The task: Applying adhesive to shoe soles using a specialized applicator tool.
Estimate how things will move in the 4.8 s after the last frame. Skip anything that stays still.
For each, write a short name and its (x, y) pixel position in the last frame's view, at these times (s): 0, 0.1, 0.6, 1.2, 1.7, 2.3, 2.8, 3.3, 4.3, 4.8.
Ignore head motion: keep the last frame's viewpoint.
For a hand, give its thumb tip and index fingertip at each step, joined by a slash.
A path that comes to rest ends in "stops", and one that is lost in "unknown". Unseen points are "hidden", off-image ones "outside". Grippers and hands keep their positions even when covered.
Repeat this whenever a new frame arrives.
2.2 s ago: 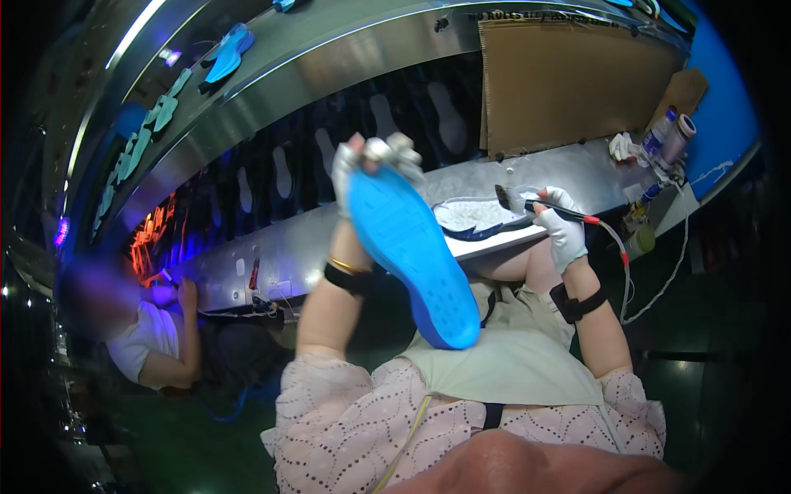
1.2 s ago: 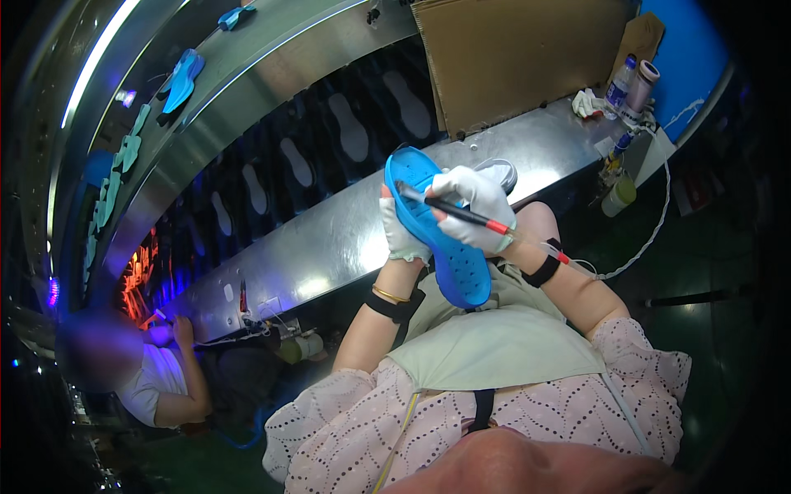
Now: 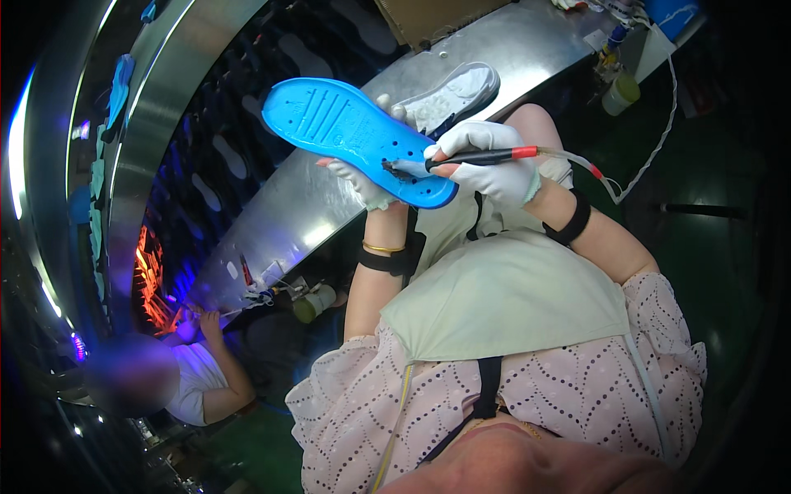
blue shoe sole: (356, 138) (347, 132) (342, 118) (388, 102) (396, 117) (301, 121) (434, 145) (413, 140) (402, 98) (376, 85)
adhesive applicator brush with hose: (467, 158) (461, 171) (466, 161) (461, 151) (455, 137) (466, 81) (445, 76) (453, 128) (468, 118) (462, 146)
left hand: (315, 170)/(360, 101) (309, 168)/(353, 98) (290, 154)/(356, 86) (335, 99)/(412, 84) (378, 79)/(412, 92) (258, 128)/(287, 80) (383, 132)/(436, 109) (360, 131)/(400, 105) (355, 125)/(397, 89) (342, 123)/(381, 80)
right hand: (443, 173)/(441, 159) (437, 185)/(436, 173) (440, 184)/(439, 176) (450, 182)/(448, 167) (444, 160)/(444, 154) (450, 97)/(445, 82) (421, 83)/(420, 74) (435, 142)/(425, 125) (444, 125)/(445, 119) (431, 157)/(434, 154)

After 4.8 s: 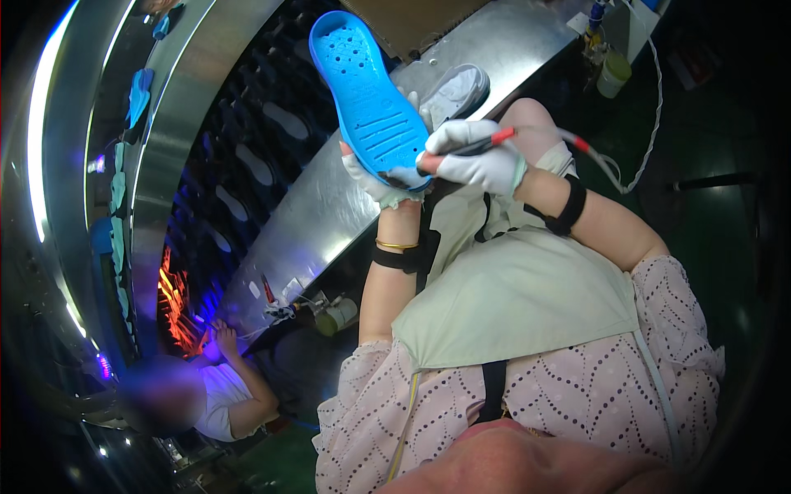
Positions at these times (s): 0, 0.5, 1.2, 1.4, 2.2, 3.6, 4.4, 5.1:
blue shoe sole: (370, 101) (372, 98) (421, 105) (429, 107) (386, 103) (352, 94) hidden hidden
adhesive applicator brush with hose: (457, 152) (453, 161) (454, 149) (445, 141) (447, 118) (455, 77) (496, 69) (466, 92)
left hand: (341, 142)/(374, 96) (328, 137)/(368, 94) (358, 113)/(396, 105) (370, 104)/(409, 104) (348, 132)/(386, 103) (324, 142)/(354, 111) (199, 1)/outside (137, 138)/(133, 135)
right hand: (428, 166)/(432, 162) (434, 176)/(431, 170) (445, 175)/(434, 166) (441, 168)/(426, 157) (422, 131)/(422, 127) (436, 92)/(431, 77) (479, 81)/(479, 64) (454, 103)/(451, 90)

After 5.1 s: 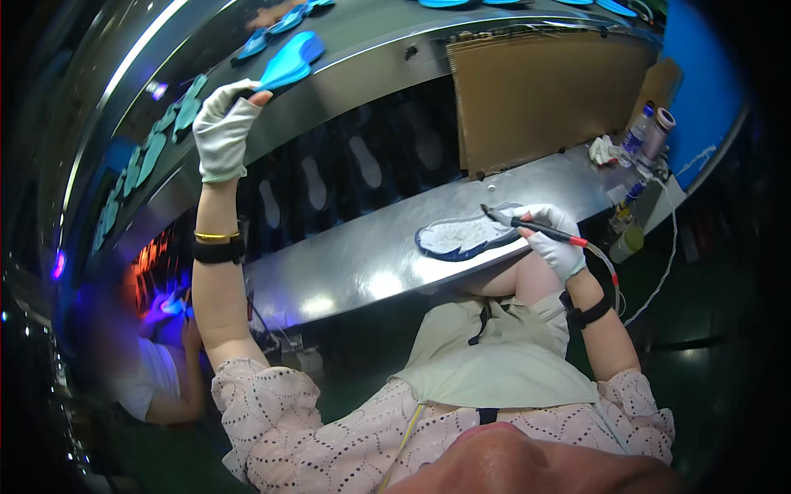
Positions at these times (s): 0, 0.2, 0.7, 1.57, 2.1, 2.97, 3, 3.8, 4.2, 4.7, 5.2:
blue shoe sole: (290, 62) (281, 120) (439, 290) (452, 284) (450, 283) (405, 231) (404, 230) (441, 223) (444, 239) (441, 232) (415, 245)
adhesive applicator brush with hose: (534, 226) (541, 220) (530, 228) (467, 266) (495, 277) (491, 285) (492, 282) (488, 285) (481, 277) (493, 252) (504, 230)
left hand: (256, 94)/(254, 86) (130, 145)/(166, 167) (376, 236)/(430, 220) (392, 228)/(436, 211) (408, 256)/(455, 252) (365, 246)/(421, 205) (362, 245)/(420, 204) (397, 219)/(463, 214) (437, 204)/(462, 221) (433, 197)/(454, 218) (382, 211)/(432, 222)
right hand: (521, 230)/(524, 220) (525, 224)/(528, 212) (515, 235)/(514, 215) (454, 260)/(450, 242) (477, 284)/(476, 276) (465, 295)/(467, 287) (467, 293)/(468, 285) (470, 312)/(469, 298) (463, 298)/(464, 290) (479, 265)/(482, 258) (485, 236)/(485, 221)

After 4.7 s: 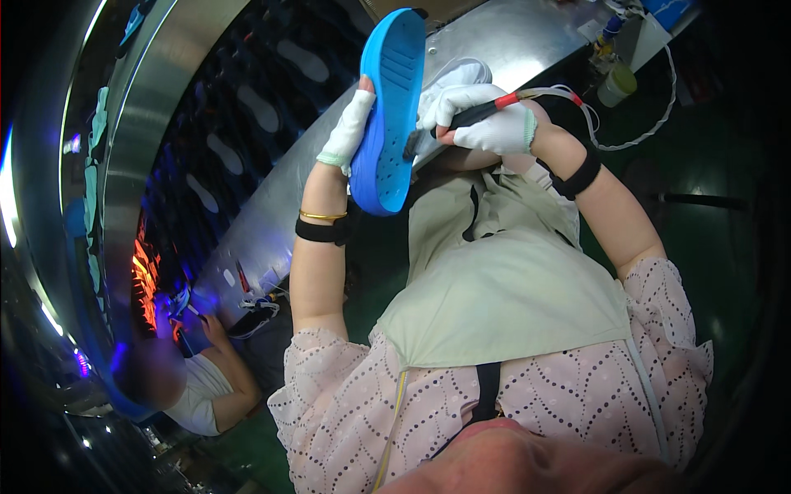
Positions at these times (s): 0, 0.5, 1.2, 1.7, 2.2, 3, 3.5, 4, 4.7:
blue shoe sole: (389, 114) (366, 140) (417, 149) (393, 132) (395, 103) (368, 80) (368, 80) (412, 86) (399, 82)
adhesive applicator brush with hose: (465, 117) (469, 86) (450, 130) (465, 142) (476, 102) (458, 158) (464, 174) (445, 147) (450, 116)
left hand: (363, 77)/(404, 91) (315, 117)/(378, 106) (360, 132)/(395, 102) (332, 127)/(373, 89) (340, 133)/(388, 96) (329, 121)/(366, 76) (315, 112)/(368, 73) (345, 91)/(389, 85) (348, 86)/(397, 79)
right hand: (452, 138)/(452, 129) (445, 101)/(439, 82) (434, 135)/(420, 115) (444, 160)/(434, 143) (450, 111)/(445, 105) (434, 168)/(436, 159) (436, 197)/(437, 190) (433, 180)/(424, 162) (434, 137)/(428, 124)

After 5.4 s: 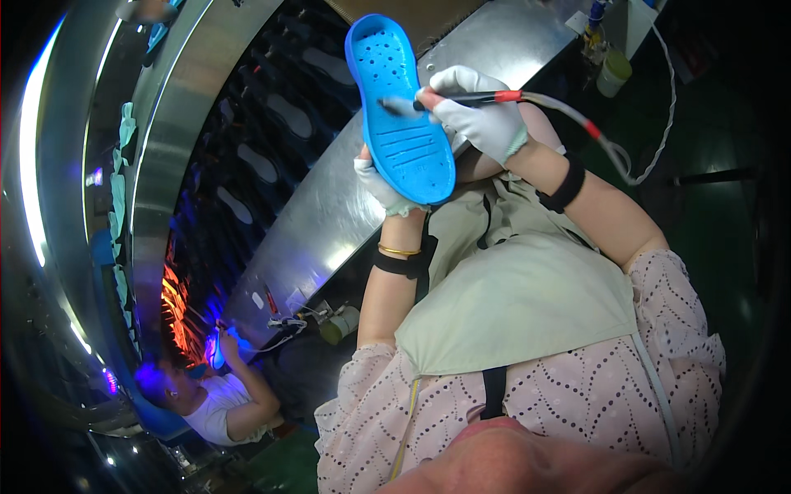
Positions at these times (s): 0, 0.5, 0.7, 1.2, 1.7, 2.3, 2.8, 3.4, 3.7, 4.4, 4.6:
blue shoe sole: (398, 114) (392, 110) (391, 122) (391, 125) (393, 128) (357, 146) (204, 14) hidden hidden hidden hidden
mint green shoe sole: hidden hidden hidden hidden hidden hidden hidden (115, 131) (135, 127) (375, 254) (402, 241)
adhesive applicator brush with hose: (457, 100) (450, 127) (462, 102) (461, 122) (449, 89) (447, 116) (498, 91) (506, 95) (491, 104) (488, 97) (483, 125)
left hand: (358, 146)/(394, 109) (355, 147)/(385, 112) (353, 162)/(388, 124) (352, 153)/(389, 123) (356, 169)/(394, 130) (329, 198)/(364, 153) (157, 42)/outside (138, 122)/(121, 119) (145, 125)/(141, 129) (300, 175)/(323, 179) (337, 196)/(398, 156)
right hand: (427, 101)/(430, 101) (428, 136)/(423, 126) (440, 108)/(437, 102) (454, 137)/(447, 126) (438, 111)/(427, 97) (427, 137)/(421, 119) (484, 105)/(477, 87) (489, 102)/(489, 88) (473, 113)/(470, 97) (473, 106)/(466, 88) (464, 137)/(454, 114)

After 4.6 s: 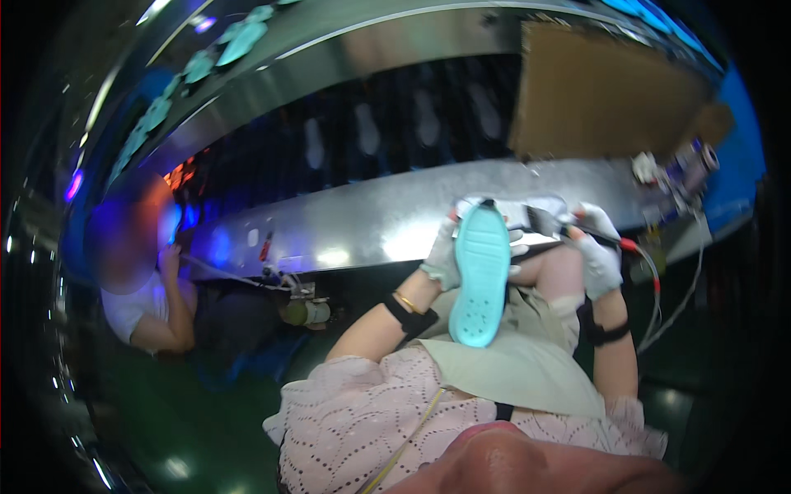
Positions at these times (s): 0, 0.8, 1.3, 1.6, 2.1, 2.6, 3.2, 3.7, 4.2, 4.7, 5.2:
mint green shoe sole: (480, 274) (492, 255) (493, 263) (484, 222) (464, 193) (495, 202) (494, 215) (441, 171) (500, 240) (488, 223) (471, 206)
adhesive applicator brush with hose: (587, 233) (523, 244) (537, 273) (536, 264) (532, 262) (538, 264) (535, 254) (566, 226) (539, 221) (533, 243) (518, 263)
left hand: (451, 204)/(510, 213) (442, 199)/(496, 201) (465, 250)/(504, 253) (448, 216)/(500, 209) (414, 199)/(480, 178) (453, 189)/(512, 192) (488, 182)/(504, 199) (399, 136)/(445, 131) (469, 210)/(504, 214) (450, 199)/(489, 188) (432, 183)/(478, 177)
right hand: (571, 232)/(574, 213) (506, 242)/(511, 222) (518, 273)/(521, 266) (515, 264)/(516, 256) (506, 262)/(506, 256) (514, 289)/(516, 275) (516, 267)/(517, 263) (548, 230)/(552, 215) (516, 212)/(520, 205) (508, 242)/(508, 233) (496, 260)/(499, 254)

